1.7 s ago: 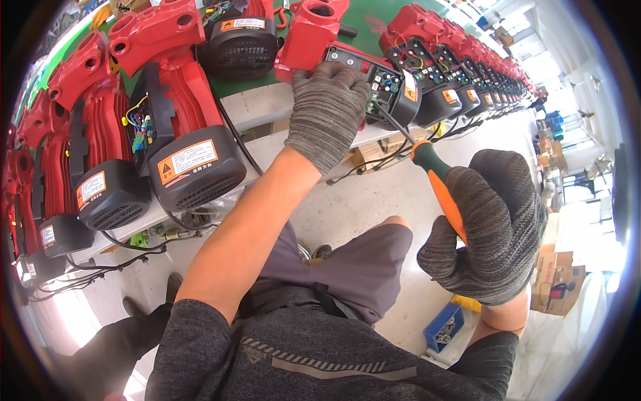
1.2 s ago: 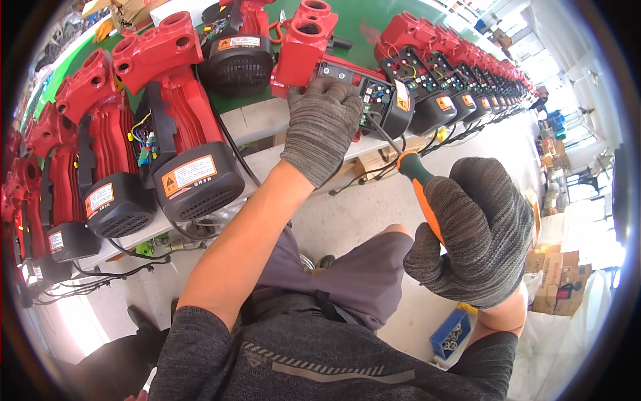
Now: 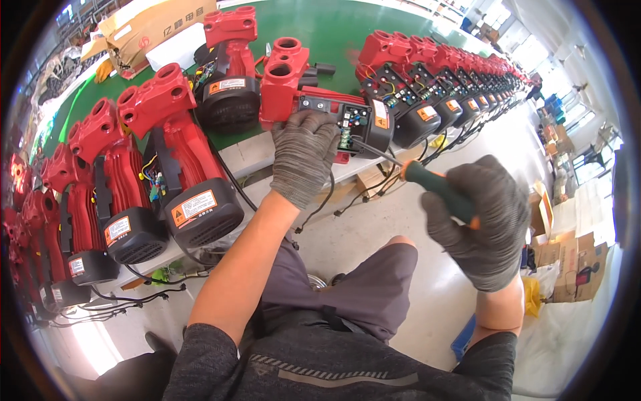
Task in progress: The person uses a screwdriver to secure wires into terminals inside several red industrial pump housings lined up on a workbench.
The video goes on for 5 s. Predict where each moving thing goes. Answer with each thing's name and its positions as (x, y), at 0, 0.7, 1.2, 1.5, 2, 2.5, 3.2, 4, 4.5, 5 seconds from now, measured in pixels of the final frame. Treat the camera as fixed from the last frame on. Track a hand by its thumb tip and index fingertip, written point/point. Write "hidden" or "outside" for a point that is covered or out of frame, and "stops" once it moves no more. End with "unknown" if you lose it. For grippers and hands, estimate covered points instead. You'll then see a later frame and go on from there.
orange and green screwdriver: (416, 173) (429, 170) (429, 169) (428, 182) (437, 165) (405, 169) (377, 160) (419, 190) hidden hidden
thin colored pump wires: hidden (330, 132) (328, 130) (329, 131) (334, 131) (337, 131) (340, 129) (337, 132) (334, 130) (343, 135)
left hand: (335, 139)/(337, 129) (324, 137)/(327, 131) (322, 138)/(328, 131) (324, 138)/(328, 131) (326, 138)/(331, 131) (332, 143)/(333, 136) (334, 142)/(336, 134) (324, 145)/(329, 136) (325, 147)/(329, 137) (335, 146)/(337, 134)
right hand: (424, 199)/(451, 177) (459, 166)/(455, 172) (459, 169)/(459, 174) (449, 194)/(463, 190) (461, 170)/(466, 167) (395, 161)/(399, 147) (357, 146)/(363, 141) (345, 155)/(347, 141) (336, 150)/(347, 152) (353, 156)/(349, 146)

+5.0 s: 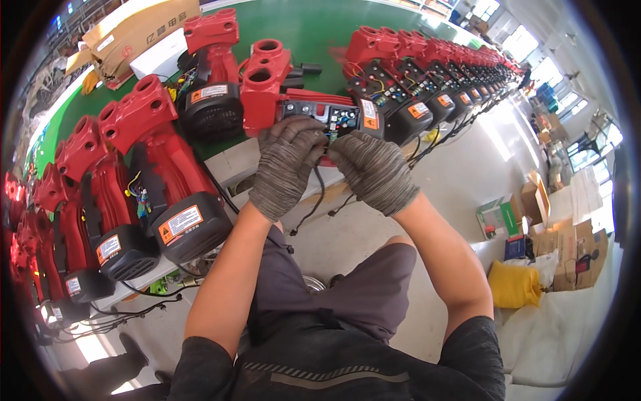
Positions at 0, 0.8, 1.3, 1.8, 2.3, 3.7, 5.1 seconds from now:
orange and green screwdriver: hidden (384, 210) (441, 252) (432, 243) (438, 252) (440, 219) (430, 173)
left hand: (319, 150)/(322, 137) (320, 148)/(321, 138) (318, 144)/(318, 135) (311, 143)/(313, 132) (309, 139)/(309, 129) (312, 139)/(315, 127) (317, 141)/(318, 134)
right hand: (338, 160)/(334, 149) (380, 167)/(381, 154) (448, 195)/(448, 188) (448, 217)/(454, 202) (460, 225)/(467, 206) (459, 223)/(491, 205) (450, 180)/(486, 170)

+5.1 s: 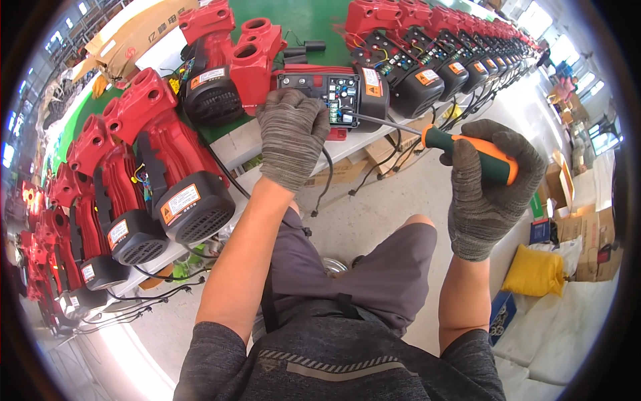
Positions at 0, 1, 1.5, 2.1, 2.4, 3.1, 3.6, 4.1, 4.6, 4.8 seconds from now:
orange and green screwdriver: (437, 138) (387, 153) (378, 149) (362, 154) (371, 153) (367, 149) (364, 147) (360, 152) (368, 149) (376, 159)
left hand: (321, 115)/(322, 108) (330, 121)/(329, 109) (331, 119)/(331, 110) (330, 121)/(331, 111) (330, 123)/(332, 111) (329, 122)/(331, 110) (329, 115)/(329, 106) stops
right hand: (460, 145)/(500, 134) (408, 181)/(433, 171) (397, 176)/(416, 163) (398, 204)/(396, 165) (400, 198)/(410, 165) (397, 202)/(396, 157) (387, 199)/(394, 153) (385, 213)/(385, 165) (403, 204)/(380, 159) (420, 212)/(391, 189)

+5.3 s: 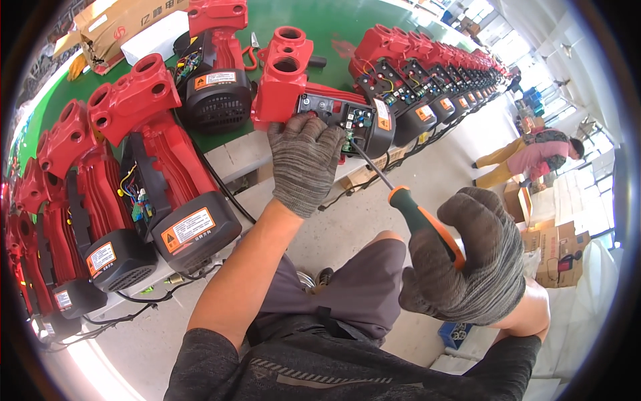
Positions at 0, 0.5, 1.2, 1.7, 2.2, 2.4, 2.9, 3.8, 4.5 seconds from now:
orange and green screwdriver: (403, 199) (397, 201) (394, 201) (394, 201) (396, 191) (399, 189) (402, 195) (423, 203) (394, 197)
right hand: (415, 255)/(422, 217) (426, 253)/(403, 241) (420, 253)/(411, 226) (428, 254)/(412, 224) (428, 241)/(418, 195) (434, 238)/(405, 198) (410, 222)/(410, 200) (426, 231)/(437, 205) (414, 250)/(399, 210)

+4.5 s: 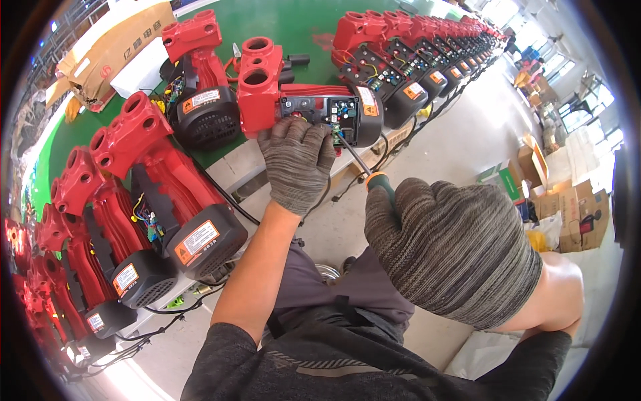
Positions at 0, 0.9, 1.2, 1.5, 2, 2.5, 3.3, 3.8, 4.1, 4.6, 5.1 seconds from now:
orange and green screwdriver: (379, 183) (397, 186) (396, 185) (396, 182) (392, 181) (372, 173) (397, 191) (425, 221) (428, 217) (400, 254) (383, 260)
thin colored pump wires: hidden hidden hidden hidden hidden hidden (317, 125) (315, 122) (293, 129) (271, 138) (281, 127)
left hand: (322, 138)/(321, 130) (334, 139)/(323, 129) (335, 138)/(321, 130) (334, 138)/(322, 130) (334, 139)/(323, 130) (336, 139)/(324, 132) (313, 130)/(311, 117) (309, 126)/(306, 120) (280, 139)/(276, 117) (253, 151)/(251, 139) (275, 132)/(259, 134)
right hand: (407, 232)/(385, 195) (412, 222)/(411, 190) (409, 222)/(407, 189) (408, 219)/(406, 186) (406, 223)/(399, 188) (395, 218)/(380, 179) (412, 224)/(413, 195) (433, 239)/(436, 221) (434, 240)/(437, 223) (393, 274)/(381, 266) (363, 276)/(366, 282)

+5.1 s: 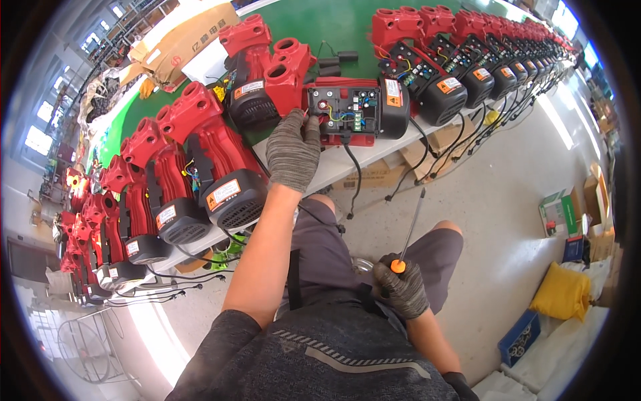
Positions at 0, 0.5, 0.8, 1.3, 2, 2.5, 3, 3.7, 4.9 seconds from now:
orange and green screwdriver: (401, 259) (403, 258) (400, 260) (389, 167) (336, 137) (368, 133) (369, 132) (367, 154) (389, 161)
thin colored pump wires: (322, 115) (333, 116) (335, 117) (326, 122) (323, 127) (329, 113) (320, 124) (338, 130) hidden
left hand: (316, 119)/(303, 120) (336, 132)/(330, 124) (334, 132)/(334, 124) (326, 143)/(324, 135) (313, 153)/(313, 143) (328, 121)/(321, 107) (318, 140)/(308, 127) (339, 152)/(344, 139) (350, 157)/(358, 143)
right hand: (376, 269)/(379, 277) (381, 284)/(378, 271) (378, 289)/(376, 273) (370, 173)/(375, 169) (317, 138)/(330, 132) (354, 133)/(364, 131) (353, 134)/(363, 129) (352, 155)/(355, 143) (367, 157)/(370, 156)

